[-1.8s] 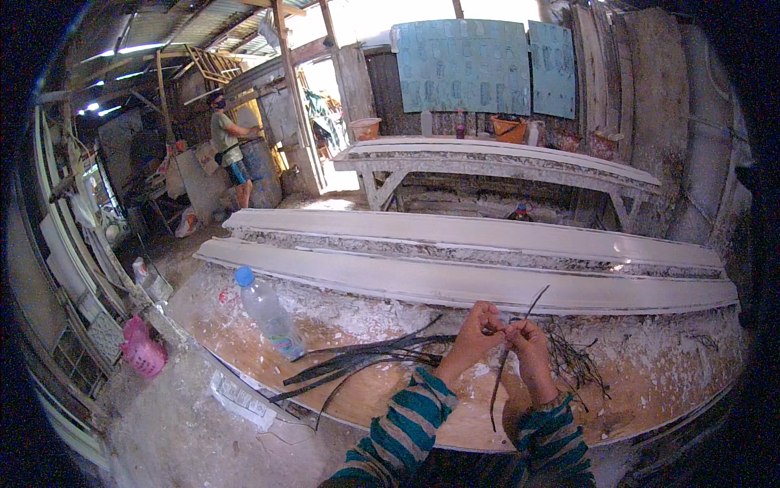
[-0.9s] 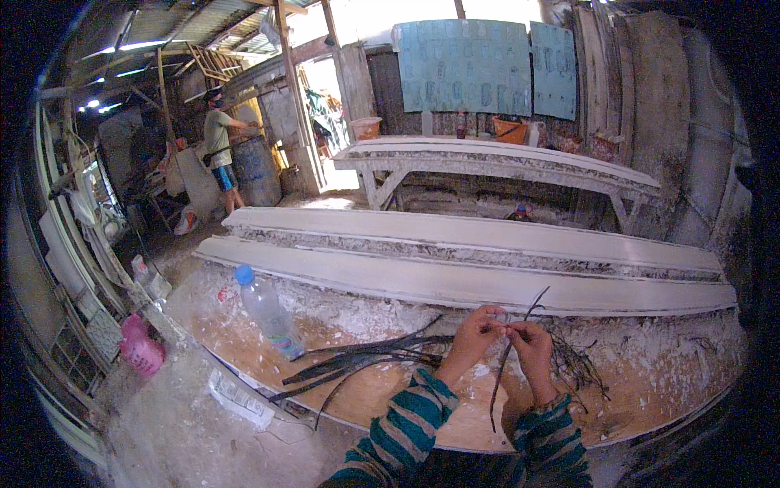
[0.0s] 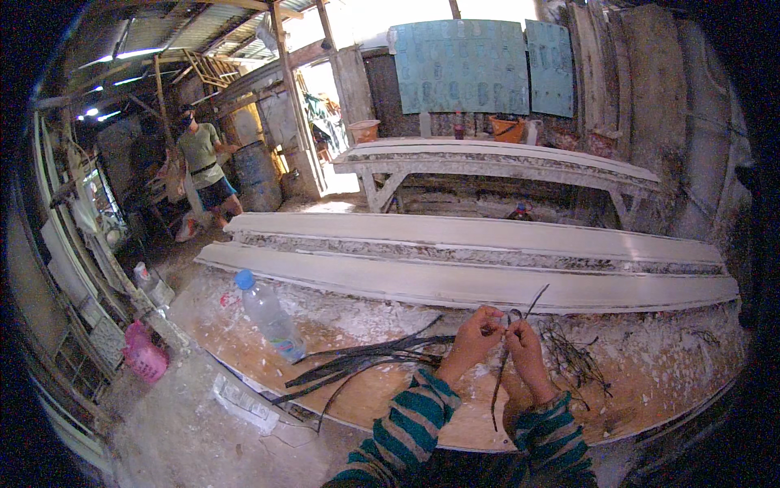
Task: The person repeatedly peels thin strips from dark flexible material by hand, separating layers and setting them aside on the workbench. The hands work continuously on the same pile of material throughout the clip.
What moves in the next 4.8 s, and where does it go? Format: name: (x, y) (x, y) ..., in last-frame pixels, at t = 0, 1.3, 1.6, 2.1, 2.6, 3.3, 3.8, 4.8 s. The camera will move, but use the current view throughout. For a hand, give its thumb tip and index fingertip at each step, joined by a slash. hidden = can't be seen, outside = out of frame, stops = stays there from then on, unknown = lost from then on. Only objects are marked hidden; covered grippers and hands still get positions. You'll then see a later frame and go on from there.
thin black strand: (509, 316) (507, 323) (505, 322) (503, 325) (495, 326) (504, 328) (515, 321) (486, 316)
left hand: (502, 331)/(500, 317) (504, 328)/(505, 324) (502, 327)/(503, 328) (500, 327)/(497, 330) (487, 318)/(483, 317) (501, 325)/(498, 303) (503, 342)/(503, 325) (473, 311)/(466, 316)
right hand: (508, 334)/(509, 336) (510, 327)/(511, 328) (507, 330)/(507, 325) (506, 332)/(505, 326) (499, 336)/(497, 330) (509, 333)/(510, 330) (533, 318)/(530, 318) (517, 330)/(511, 325)

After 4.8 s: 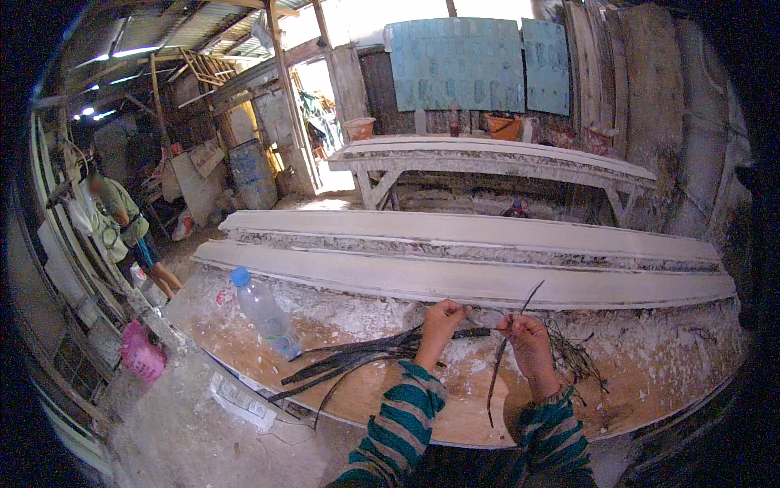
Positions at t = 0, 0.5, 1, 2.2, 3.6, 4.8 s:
thin black strand: (481, 312) (503, 323) (503, 315) (509, 342) (493, 324) (460, 325)
left hand: (468, 308)/(461, 312) (498, 337)/(489, 338) (487, 318)/(478, 319) (498, 365)/(493, 358) (482, 330)/(473, 327) (458, 303)/(450, 307)
right hand: (512, 326)/(506, 321) (509, 327)/(520, 318) (526, 321)/(528, 318) (515, 324)/(519, 320) (503, 333)/(509, 331) (476, 360)/(470, 355)

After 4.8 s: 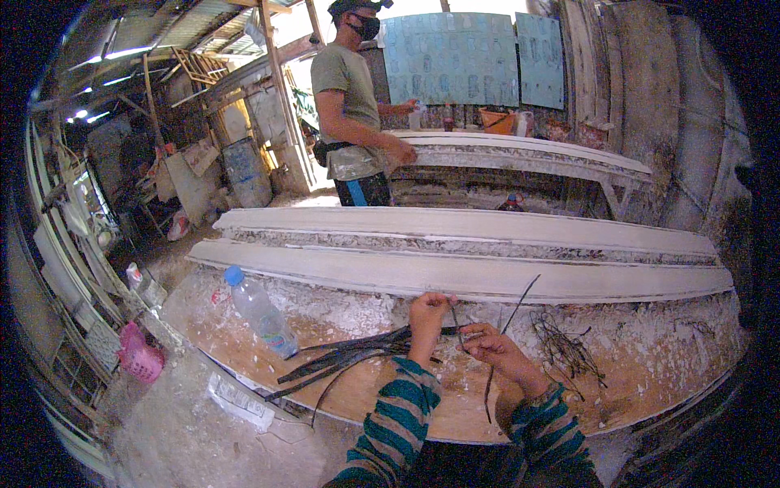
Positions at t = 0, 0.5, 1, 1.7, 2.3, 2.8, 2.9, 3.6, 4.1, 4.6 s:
thin black strand: (456, 321) (484, 315) (503, 341) (462, 313) (481, 313) (504, 331) (508, 339) (476, 309) (462, 320) (494, 321)
left hand: (453, 298)/(445, 303) (478, 317)/(468, 319) (492, 367)/(486, 363) (448, 298)/(440, 302) (472, 312)/(461, 311) (497, 350)/(491, 347) (502, 363)/(497, 360) (457, 298)/(450, 300) (456, 301)/(453, 304) (484, 323)/(484, 322)
right hand: (472, 356)/(467, 351) (489, 339)/(489, 339) (520, 318)/(522, 314) (484, 334)/(482, 332) (495, 333)/(494, 330) (514, 317)/(517, 315) (516, 317)/(518, 314) (500, 326)/(500, 323) (469, 359)/(467, 352) (506, 321)/(512, 322)

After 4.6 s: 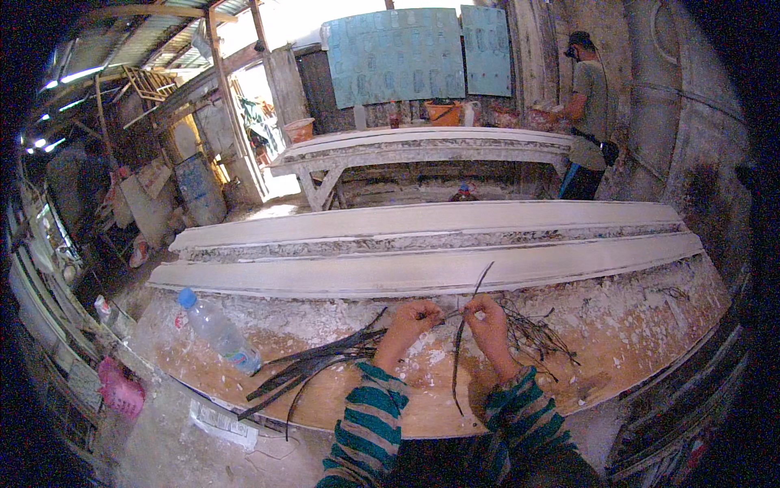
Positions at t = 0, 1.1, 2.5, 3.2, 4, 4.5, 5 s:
thin black strand: (452, 314) (411, 316) (422, 311) (444, 309) (478, 313) (437, 300) (429, 300)
left hand: (442, 317)/(442, 316) (402, 296)/(398, 295) (405, 296)/(400, 296) (434, 310)/(433, 306) (475, 337)/(472, 338) (411, 293)/(411, 297) (399, 291)/(402, 293)
right hand: (465, 311)/(471, 312) (425, 351)/(420, 344) (442, 337)/(442, 333) (456, 318)/(460, 317) (487, 293)/(489, 292) (465, 311)/(466, 312) (456, 314)/(456, 316)

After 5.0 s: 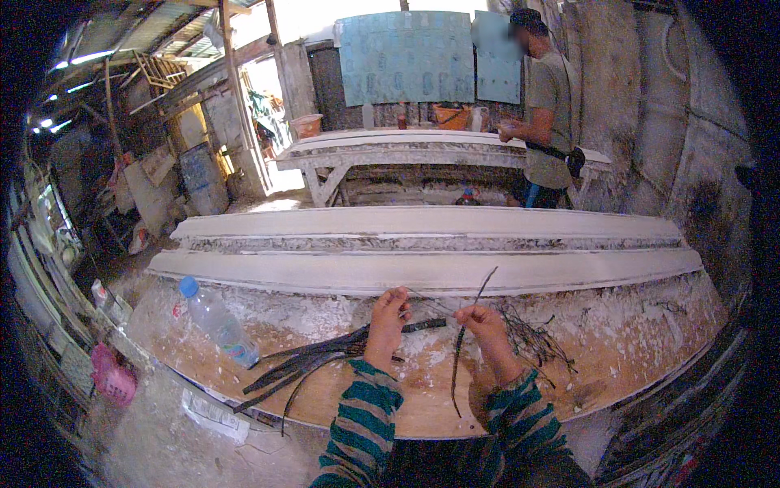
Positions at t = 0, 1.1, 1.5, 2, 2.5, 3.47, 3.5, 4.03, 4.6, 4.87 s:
long flat black strip: (461, 333) (457, 338) (460, 338) (467, 341) (467, 333) (464, 304) (464, 304) (533, 243) (486, 263) (457, 309)
thin black strand: (431, 301) (423, 332) (529, 358) hidden hidden hidden hidden hidden hidden hidden
left hand: (402, 291)/(405, 293) (407, 289)/(408, 292) (467, 328)/(465, 312) (468, 338)/(475, 329) (462, 324)/(462, 319) (450, 313)/(448, 300) (448, 311)/(446, 298) (376, 289)/(375, 275) (443, 306)/(435, 272) (459, 321)/(461, 297)
right hand: (458, 317)/(457, 318) (433, 358)/(440, 358) (539, 361)/(544, 357) (504, 334)/(496, 315) (483, 326)/(479, 319) (482, 309)/(483, 306) (483, 308)/(484, 305) (547, 281)/(535, 290) (494, 301)/(494, 295) (474, 325)/(477, 323)

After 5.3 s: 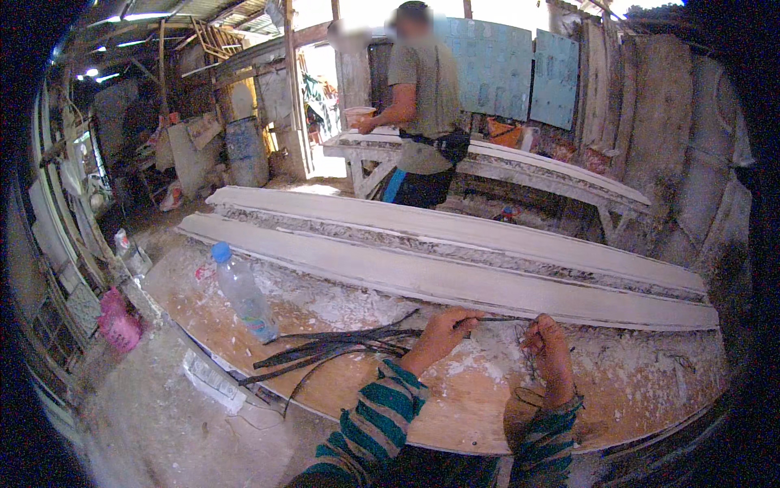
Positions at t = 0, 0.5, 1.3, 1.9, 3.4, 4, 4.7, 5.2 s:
long flat black strip: (502, 318) (513, 307) (531, 260) (499, 271) (506, 332) (490, 312) (479, 308) (480, 309)
left hand: (474, 321)/(479, 313) (460, 311)/(463, 306) (474, 321)/(473, 323) (481, 331)/(477, 335) (493, 364)/(489, 366) (486, 342)/(483, 348) (476, 327)/(481, 329) (478, 331)/(483, 332)
right hand: (542, 319)/(535, 331) (582, 314)/(576, 303) (515, 325)/(513, 320) (485, 340)/(484, 340) (512, 338)/(510, 309) (524, 325)/(522, 304) (486, 344)/(488, 333) (487, 344)/(488, 334)

